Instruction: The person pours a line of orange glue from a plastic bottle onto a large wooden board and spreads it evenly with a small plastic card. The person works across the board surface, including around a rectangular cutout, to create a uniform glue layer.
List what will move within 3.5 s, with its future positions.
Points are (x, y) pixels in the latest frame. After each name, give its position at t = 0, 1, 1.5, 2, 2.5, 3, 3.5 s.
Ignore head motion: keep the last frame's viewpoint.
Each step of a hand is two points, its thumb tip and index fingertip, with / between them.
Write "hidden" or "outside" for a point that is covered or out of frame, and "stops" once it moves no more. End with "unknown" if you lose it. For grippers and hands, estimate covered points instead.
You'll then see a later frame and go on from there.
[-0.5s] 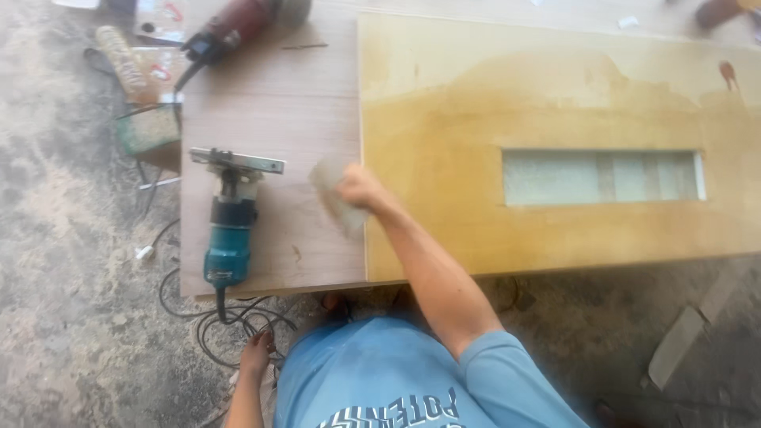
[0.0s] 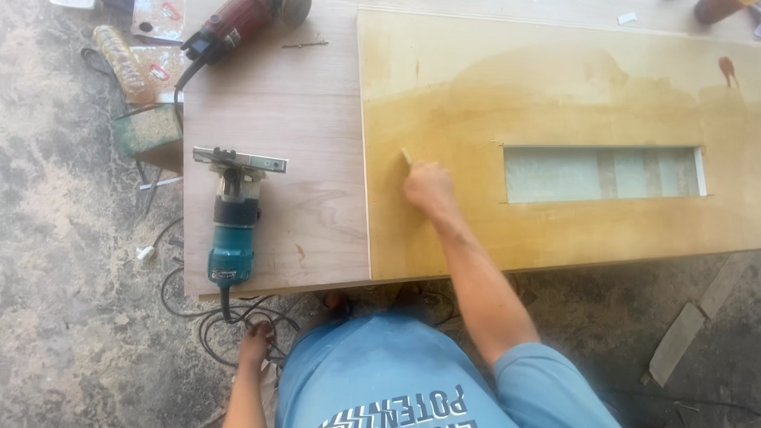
small plastic spreader card: (408, 160) (383, 244) (377, 295) (486, 125) (422, 135) (419, 309) (472, 190)
left hand: (263, 325)/(267, 323) (272, 327)/(277, 326) (280, 319)/(284, 317) (299, 327)/(301, 325) (299, 346)/(301, 350) (287, 331)/(288, 330) (295, 347)/(295, 347)
right hand: (416, 184)/(417, 184) (387, 264)/(383, 268) (406, 294)/(399, 301) (499, 130)/(497, 133) (439, 149)/(436, 150) (445, 302)/(440, 313) (492, 214)/(478, 215)

